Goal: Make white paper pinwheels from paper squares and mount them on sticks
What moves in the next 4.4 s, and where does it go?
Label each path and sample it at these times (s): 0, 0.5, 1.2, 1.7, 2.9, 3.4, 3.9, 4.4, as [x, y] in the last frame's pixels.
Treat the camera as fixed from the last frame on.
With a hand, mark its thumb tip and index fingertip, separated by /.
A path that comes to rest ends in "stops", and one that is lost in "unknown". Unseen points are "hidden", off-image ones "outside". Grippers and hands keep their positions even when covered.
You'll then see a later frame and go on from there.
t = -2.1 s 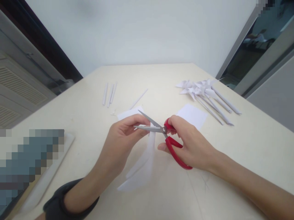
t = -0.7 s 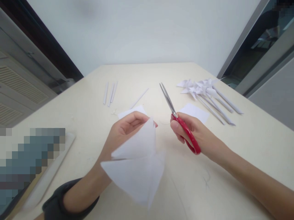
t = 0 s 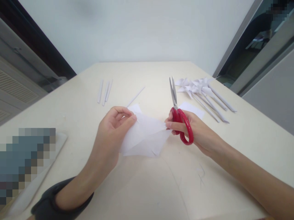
red-handled scissors: [176, 111] [178, 110] [176, 117] [174, 120] stops
white paper pinwheel head: [145, 134] [150, 137] [156, 136] stops
left hand: [137, 117]/[133, 115] [149, 122]/[153, 121] [154, 132]/[158, 130] [152, 135]/[153, 132] [155, 132]/[151, 131] [156, 131]/[153, 128] stops
right hand: [169, 126]/[170, 123] [171, 122]/[175, 120] [180, 123]/[176, 118] [167, 117]/[170, 118] [176, 119]/[171, 116] [170, 128]/[162, 130] [164, 130]/[160, 131] [166, 129]/[159, 132]

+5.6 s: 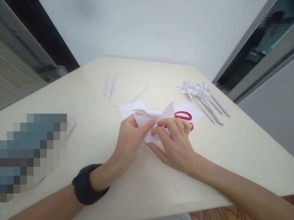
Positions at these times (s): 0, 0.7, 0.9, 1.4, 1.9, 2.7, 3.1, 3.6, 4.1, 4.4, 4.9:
white paper pinwheel head: [156, 122] [155, 123] [156, 122] [158, 124] [160, 124] [159, 122] [155, 119] [154, 116] [153, 116] [155, 119] [160, 128]
left hand: [156, 120]/[154, 120] [158, 120]/[155, 121] [157, 120]/[155, 118] [158, 120]/[156, 121] [161, 122]/[158, 122] [159, 120]/[157, 117] [154, 117]/[157, 110] [153, 115]/[157, 107] [152, 115]/[156, 108] [154, 117]/[153, 115] [162, 127]/[159, 125]
right hand: [150, 143]/[155, 136] [152, 136]/[155, 136] [155, 136]/[155, 136] [166, 124]/[163, 124] [165, 123]/[163, 124] [178, 115]/[173, 115] [175, 126]/[173, 128] [175, 125]/[173, 127] [176, 123]/[174, 125] [176, 124]/[174, 126] [168, 125]/[164, 128]

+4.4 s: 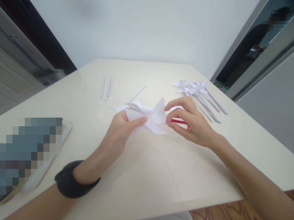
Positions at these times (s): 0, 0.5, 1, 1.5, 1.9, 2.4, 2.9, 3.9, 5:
white paper pinwheel head: [150, 119] [156, 128] [157, 127] [156, 126] [157, 126] [158, 126] [159, 127] [158, 126] [161, 122]
left hand: [148, 117]/[148, 114] [157, 127]/[155, 124] [157, 127]/[154, 123] [157, 124]/[153, 120] [156, 124]/[154, 121] [156, 124]/[154, 121] [157, 125]/[157, 122] [157, 124]/[156, 120] [143, 112]/[146, 116]
right hand: [170, 123]/[168, 125] [163, 124]/[160, 128] [161, 125]/[159, 127] [160, 124]/[165, 110] [160, 125]/[159, 124] [161, 124]/[163, 127] [162, 124]/[166, 130] [160, 127]/[160, 129] [163, 123]/[162, 126]

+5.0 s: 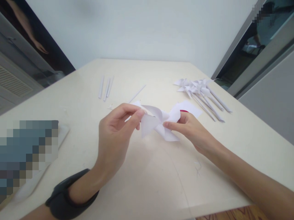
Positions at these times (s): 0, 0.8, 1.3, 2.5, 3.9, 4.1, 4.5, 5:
white paper pinwheel head: [162, 123] [163, 126] [163, 127] [162, 127] [159, 126] [159, 125] [161, 126] [159, 134]
left hand: [142, 112]/[146, 117] [165, 138]/[161, 125] [162, 127]/[162, 123] [164, 128]/[164, 122] [158, 121]/[162, 121] [158, 122]/[159, 124] [160, 124]/[163, 125] unknown
right hand: [165, 124]/[164, 127] [164, 129]/[160, 129] [162, 131]/[162, 131] [163, 130]/[161, 131] [161, 126]/[160, 126] [162, 125]/[162, 127] [162, 126]/[161, 128] [150, 98]/[151, 102]

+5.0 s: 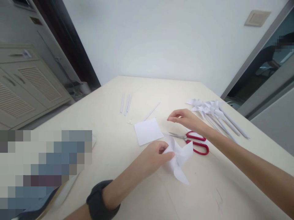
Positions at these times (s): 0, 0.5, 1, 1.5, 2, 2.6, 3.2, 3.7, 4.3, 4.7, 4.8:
white paper pinwheel head: [179, 156] [176, 163] [176, 162] [176, 163] [176, 164] [175, 165] [179, 151] [180, 146] [188, 134] [195, 128] [195, 127]
rolled white paper stick: [153, 111] [153, 111] [153, 111] [153, 111] [153, 111] [153, 111] [153, 111] [153, 111] [153, 111] [156, 99] [151, 98]
small thin pin: [135, 122] [129, 119] [156, 130] [176, 156] [177, 160] hidden hidden hidden hidden hidden hidden
right hand: [169, 118]/[168, 121] [130, 123]/[127, 119] [174, 129]/[173, 134] [185, 153]/[184, 154] [189, 159]/[184, 162] [186, 164]/[185, 177] [183, 154]/[184, 157] [183, 147]/[183, 148] [192, 136]/[188, 135] [199, 128]/[196, 128] [199, 129]/[196, 129]

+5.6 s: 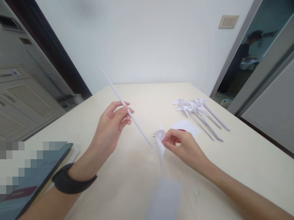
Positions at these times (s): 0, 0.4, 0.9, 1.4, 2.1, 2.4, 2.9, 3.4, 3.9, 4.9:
white paper pinwheel head: [160, 141] [158, 146] [159, 154] [161, 140] [143, 123] [161, 100] [175, 108] [171, 110] stops
rolled white paper stick: [127, 108] [130, 112] [135, 122] [126, 115] [172, 148] [179, 127] [192, 126] [190, 129] stops
white paper square: [165, 200] [165, 200] [165, 200] [165, 200] [165, 200] [165, 200] [156, 201] [151, 149] [151, 140] [161, 142]
left hand: [129, 107]/[131, 107] [132, 109]/[133, 109] [136, 115]/[136, 115] [132, 116]/[133, 115] [156, 143]/[159, 142] [161, 150]/[163, 149] [160, 192]/[165, 171] [152, 137]/[153, 135] [156, 140]/[163, 136] [163, 153]/[163, 152]
right hand: [166, 143]/[165, 146] [164, 147]/[162, 150] [161, 152]/[161, 156] [167, 139]/[164, 136] [162, 140]/[166, 158] [176, 128]/[175, 130] [192, 121]/[190, 118] [164, 141]/[169, 145] [173, 139]/[158, 136] [164, 142]/[174, 141]

